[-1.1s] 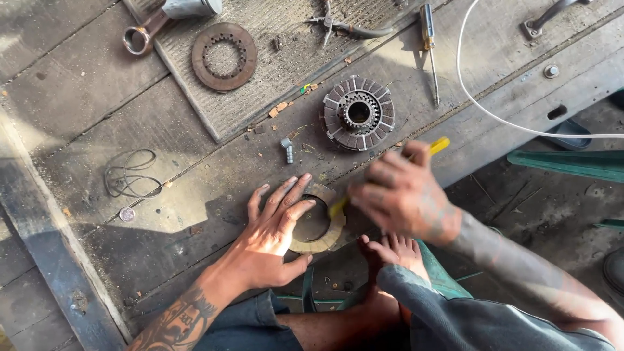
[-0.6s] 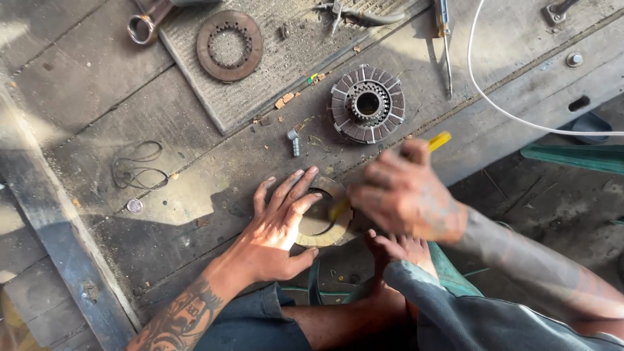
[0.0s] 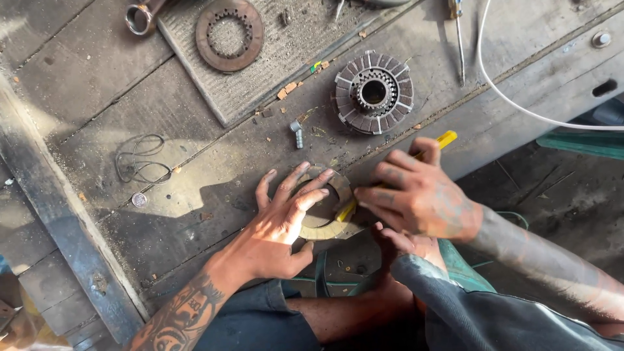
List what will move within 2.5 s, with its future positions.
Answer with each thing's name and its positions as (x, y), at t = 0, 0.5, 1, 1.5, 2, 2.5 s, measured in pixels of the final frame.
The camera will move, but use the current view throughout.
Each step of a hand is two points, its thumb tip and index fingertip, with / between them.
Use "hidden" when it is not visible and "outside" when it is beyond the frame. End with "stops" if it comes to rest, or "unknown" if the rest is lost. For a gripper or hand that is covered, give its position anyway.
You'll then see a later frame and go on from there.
yellow utility knife: (396, 176) (407, 175) (413, 177) (418, 155) (411, 155) (382, 165)
left hand: (309, 243)/(326, 197) (337, 243)/(312, 173) (329, 251)/(330, 186) (328, 250)/(326, 185) (332, 250)/(317, 187) (332, 246)/(312, 182)
right hand: (361, 203)/(360, 198) (369, 196)/(369, 185) (374, 211)/(372, 192) (368, 173)/(372, 175) (374, 169)/(363, 172) (347, 177)/(338, 179)

